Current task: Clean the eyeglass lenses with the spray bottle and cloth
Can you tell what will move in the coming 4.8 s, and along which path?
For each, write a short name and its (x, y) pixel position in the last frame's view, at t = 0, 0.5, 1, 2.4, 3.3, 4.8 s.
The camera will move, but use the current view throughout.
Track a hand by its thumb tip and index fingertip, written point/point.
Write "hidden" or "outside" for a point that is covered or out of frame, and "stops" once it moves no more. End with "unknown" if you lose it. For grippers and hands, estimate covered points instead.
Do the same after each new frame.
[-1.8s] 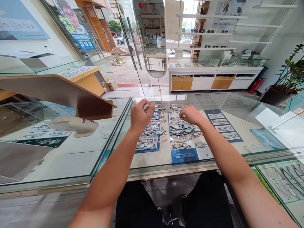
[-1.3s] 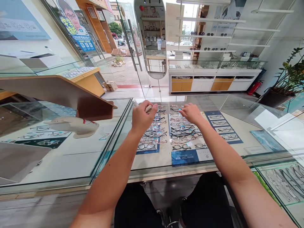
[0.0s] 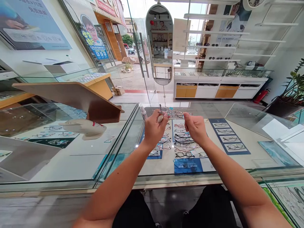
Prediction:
thin metal-framed eyeglasses: (172, 113) (170, 117) (176, 116) (183, 121) (185, 114) (196, 108)
beige cleaning cloth: (160, 118) (164, 123) (166, 126) (150, 128) (159, 120) (129, 122)
left hand: (167, 114)/(166, 118) (170, 118)/(168, 118) (169, 122)/(175, 119) (165, 114)/(161, 116) (167, 115)/(166, 115) (134, 114)/(130, 108)
right hand: (184, 114)/(189, 132) (174, 119)/(173, 124) (178, 116)/(181, 121) (185, 122)/(188, 122) (187, 113)/(189, 115) (200, 104)/(200, 105)

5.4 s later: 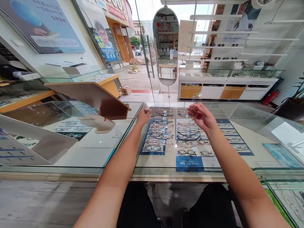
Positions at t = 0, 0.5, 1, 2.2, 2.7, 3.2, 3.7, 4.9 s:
thin metal-framed eyeglasses: (195, 104) (188, 108) (181, 112) (183, 112) (187, 109) (186, 110) (188, 108) (184, 111)
beige cleaning cloth: (146, 123) (160, 129) hidden hidden (140, 127) hidden hidden (176, 129)
small white spray bottle: (146, 108) (161, 102) (162, 111) hidden (144, 107) (147, 111) (150, 111) (150, 111)
left hand: (153, 109)/(150, 110) (164, 109)/(162, 110) (167, 106)/(167, 116) unknown
right hand: (196, 106)/(198, 108) (187, 111)/(188, 113) (177, 117)/(179, 120) (184, 112)/(184, 114) (188, 109)/(187, 111) (188, 110)/(187, 112) (190, 108)/(188, 110) (186, 111)/(185, 114)

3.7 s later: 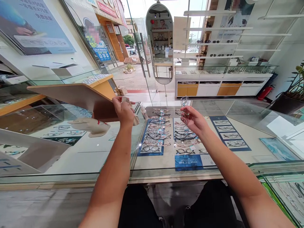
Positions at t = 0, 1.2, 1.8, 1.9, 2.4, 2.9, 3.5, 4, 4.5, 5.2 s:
thin metal-framed eyeglasses: (185, 106) (181, 110) (181, 110) (180, 110) (187, 104) (185, 104) (181, 107) (179, 106) stops
beige cleaning cloth: hidden (173, 129) (171, 125) (171, 126) (176, 121) (181, 124) (178, 126) (179, 123) (178, 125) (175, 127)
right hand: (186, 107)/(185, 109) (183, 110)/(182, 114) (184, 109)/(182, 112) (184, 109)/(182, 112) (187, 105)/(187, 108) (184, 107)/(185, 109) (180, 111)/(180, 114) (179, 112)/(180, 114) (176, 113)/(178, 116) (176, 114)/(176, 116)

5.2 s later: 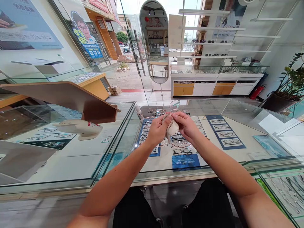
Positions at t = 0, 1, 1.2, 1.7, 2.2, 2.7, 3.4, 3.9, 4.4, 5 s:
thin metal-framed eyeglasses: (174, 108) (169, 113) (169, 113) (169, 113) (169, 112) stops
beige cleaning cloth: (172, 127) (164, 122) (165, 122) (167, 123) (167, 122) (167, 123) (164, 126) (166, 124) (166, 122) (167, 126)
left hand: (173, 115)/(175, 119) (160, 107)/(165, 115) (165, 109)/(168, 115) (169, 115)/(168, 109) (170, 114)/(169, 112) (170, 114)/(170, 116) (169, 113)/(165, 116) (169, 113)/(171, 115) (169, 113)/(169, 116) (171, 117)/(169, 113)
right hand: (173, 114)/(173, 116) (170, 119)/(172, 121) (170, 119)/(172, 122) (171, 118)/(173, 121) (170, 117)/(173, 121) (171, 118)/(173, 121) (166, 123)/(170, 126) (169, 120)/(172, 123) stops

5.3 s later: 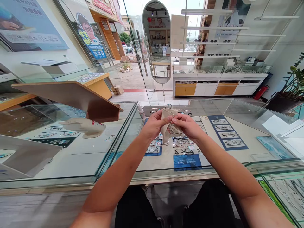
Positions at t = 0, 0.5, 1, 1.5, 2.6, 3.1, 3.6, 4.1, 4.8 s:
thin metal-framed eyeglasses: (170, 108) (169, 109) (171, 107) (171, 115) (172, 115) (174, 103) (176, 51) (174, 59) (176, 55)
beige cleaning cloth: (169, 124) (166, 127) (170, 122) (166, 124) (162, 118) (151, 111) (133, 74) (132, 76) (139, 76)
left hand: (173, 116)/(172, 114) (173, 114)/(168, 117) (173, 117)/(171, 112) (167, 109)/(167, 116) (175, 119)/(169, 106) (165, 106)/(154, 95) (160, 57)/(132, 35) (165, 69)/(141, 41) (167, 69)/(151, 46)
right hand: (171, 120)/(174, 123) (168, 123)/(168, 126) (173, 118)/(174, 122) (168, 124)/(171, 126) (179, 114)/(179, 118) (198, 97)/(199, 110) (194, 79)/(220, 33) (194, 76)/(206, 46) (198, 73)/(210, 47)

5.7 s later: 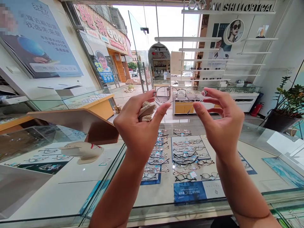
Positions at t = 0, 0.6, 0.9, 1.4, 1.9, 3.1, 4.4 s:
right hand: (196, 106)/(201, 89) (195, 105)/(201, 91) (196, 105)/(200, 91) (195, 105)/(200, 91) (194, 106)/(199, 91) (192, 106)/(195, 95) (196, 105)/(203, 88)

